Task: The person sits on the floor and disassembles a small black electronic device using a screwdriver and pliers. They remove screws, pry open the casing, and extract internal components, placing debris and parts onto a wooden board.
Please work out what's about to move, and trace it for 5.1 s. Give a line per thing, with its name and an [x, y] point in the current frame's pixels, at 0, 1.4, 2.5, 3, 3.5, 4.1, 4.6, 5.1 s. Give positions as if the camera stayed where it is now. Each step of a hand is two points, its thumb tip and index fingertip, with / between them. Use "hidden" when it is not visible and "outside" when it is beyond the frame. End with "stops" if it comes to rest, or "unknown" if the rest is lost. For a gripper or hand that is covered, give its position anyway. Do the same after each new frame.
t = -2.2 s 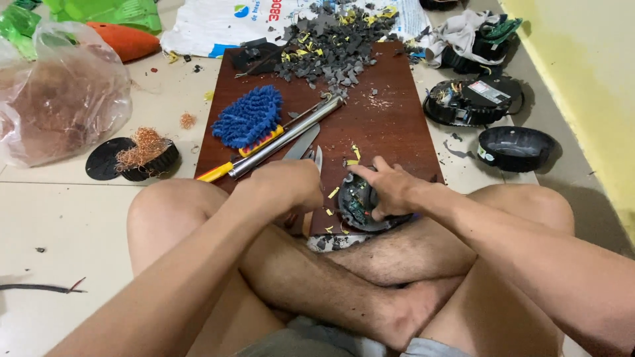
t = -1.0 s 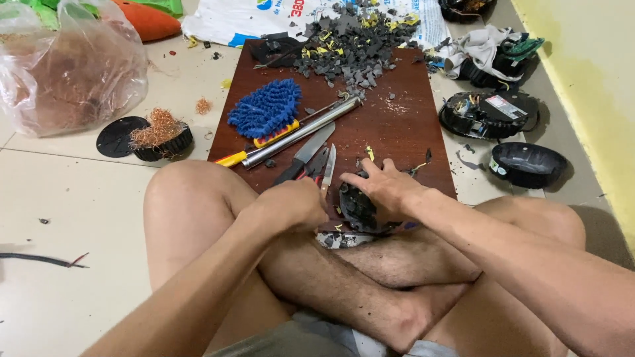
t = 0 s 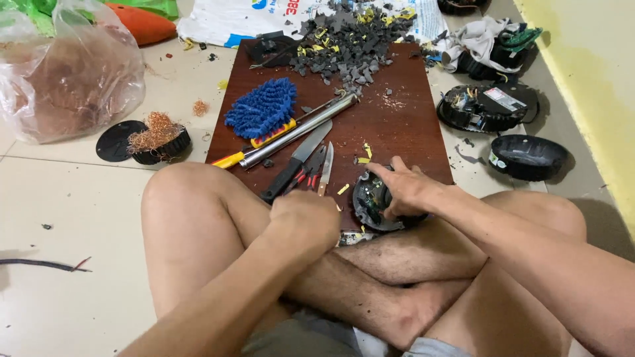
blue-handled screwdriver: hidden hidden [345, 204] [345, 209] [346, 213] [338, 222] [338, 225] [356, 228]
left hand: [324, 222]/[316, 224] [336, 241]/[338, 243] [333, 220]/[338, 217] [340, 212]/[344, 216] [337, 225]/[342, 227] [326, 229]/[331, 223] [329, 235]/[332, 234] [342, 252]/[340, 253]
right hand: [390, 216]/[370, 167] [370, 211]/[388, 162] [371, 209]/[395, 167] [370, 211]/[392, 165] [377, 211]/[394, 162] [375, 212]/[393, 162] [379, 211]/[393, 162] [382, 214]/[394, 158]

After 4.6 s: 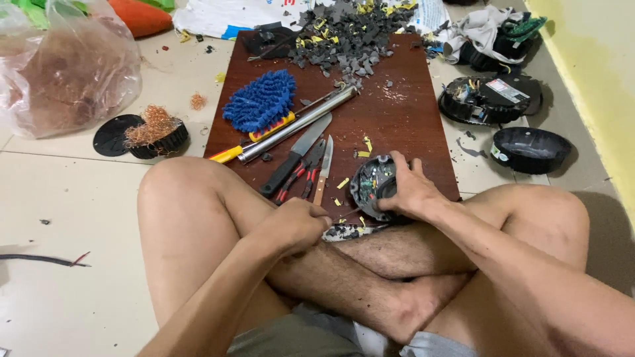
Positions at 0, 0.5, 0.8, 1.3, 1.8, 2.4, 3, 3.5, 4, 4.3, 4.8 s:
round black electronic device: [378, 188] [380, 187] [385, 188] [389, 190] [390, 189] [400, 184] [398, 183] [397, 175] [412, 175] stops
blue-handled screwdriver: [337, 217] [355, 220] [345, 223] [355, 226] [362, 217] [370, 199] [367, 204] [367, 200] stops
left hand: [328, 227]/[331, 226] [341, 244]/[339, 245] [340, 242]/[339, 239] [344, 241]/[347, 241] [344, 230]/[349, 230] [371, 209]/[377, 205] [355, 220]/[365, 223] [381, 224]/[380, 224] [380, 213]/[379, 207] [360, 203]/[363, 204] [377, 207]/[376, 205]
right hand: [378, 203]/[391, 154] [381, 206]/[393, 150] [380, 177]/[402, 156] [383, 184]/[395, 164] [384, 182]/[396, 160] [392, 178]/[411, 160] [395, 178]/[410, 156] [401, 168]/[410, 141] [408, 169]/[422, 147] [405, 172]/[418, 150] [407, 171]/[421, 152]

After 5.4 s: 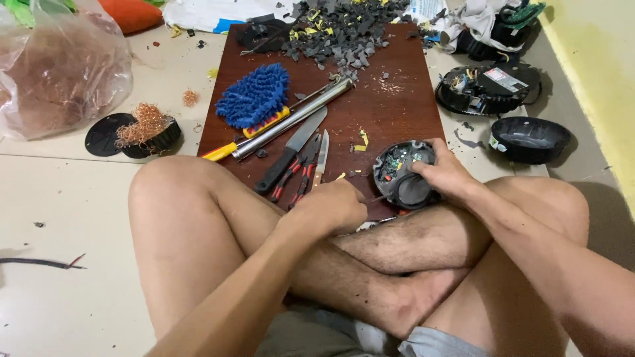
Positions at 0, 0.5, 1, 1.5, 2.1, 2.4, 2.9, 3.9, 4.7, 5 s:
blue-handled screwdriver: [369, 202] [375, 205] [381, 208] [370, 193] hidden hidden hidden [370, 196] [370, 199] [365, 193]
left hand: [357, 209]/[361, 212] [371, 214]/[371, 220] [388, 231]/[386, 221] [362, 202]/[370, 204] [376, 211]/[370, 213] [385, 217]/[385, 216] [405, 213]/[387, 188] [362, 217]/[360, 206] [363, 231]/[357, 208] [342, 215]/[347, 214]

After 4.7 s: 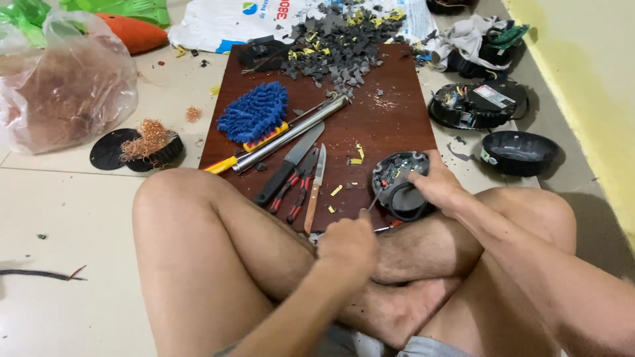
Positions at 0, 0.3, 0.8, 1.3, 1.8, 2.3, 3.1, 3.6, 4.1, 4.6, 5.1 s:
round black electronic device: [403, 185] [399, 185] [402, 185] [405, 186] [396, 188] [400, 184] [410, 121] [411, 169] [406, 174] stops
blue-handled screwdriver: [369, 208] [365, 201] [371, 208] [377, 214] [360, 206] [359, 194] [308, 166] [275, 143] [268, 166] stops
red and black pliers: [296, 183] [296, 183] [296, 183] [296, 183] [296, 183] [296, 183] [296, 183] [296, 183] [313, 166] [313, 167] [312, 174]
left hand: [362, 239]/[357, 216] [342, 223]/[347, 222] [376, 194]/[379, 203] [376, 234]/[376, 220] [342, 222]/[338, 222] [358, 204]/[358, 198] [313, 184]/[311, 179] [286, 167]/[276, 154] [313, 193]/[312, 184] [317, 188]/[289, 178] [301, 181]/[287, 175]
right hand: [408, 176]/[419, 155] [406, 176]/[414, 155] [396, 177]/[401, 153] [417, 178]/[422, 161] [399, 180]/[401, 160] [409, 173]/[419, 153] [414, 134]/[421, 111] [418, 158]/[441, 152] [414, 163]/[430, 154] [411, 163]/[426, 156] [407, 168]/[423, 150]

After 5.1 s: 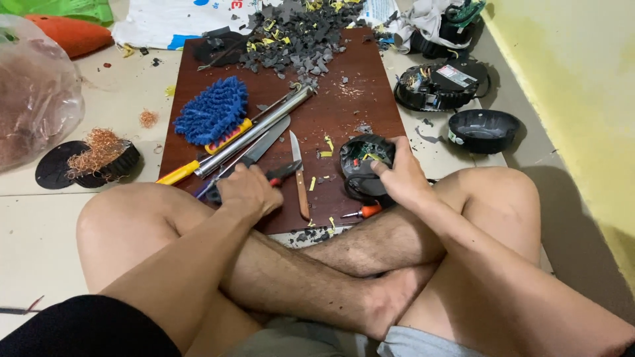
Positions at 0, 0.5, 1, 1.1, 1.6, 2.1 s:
red and black pliers: [272, 179] [332, 181] [359, 174] [364, 174] [372, 188] [329, 191]
left hand: [266, 185]/[252, 180] [320, 192]/[306, 193] [332, 188]/[315, 189] [329, 192]/[313, 189] [353, 184]/[356, 191] [317, 211]/[309, 220]
right hand: [372, 163]/[387, 142] [372, 162]/[387, 143] [372, 166]/[384, 146] [371, 169]/[382, 149] [374, 159]/[386, 151] [362, 172]/[361, 147]

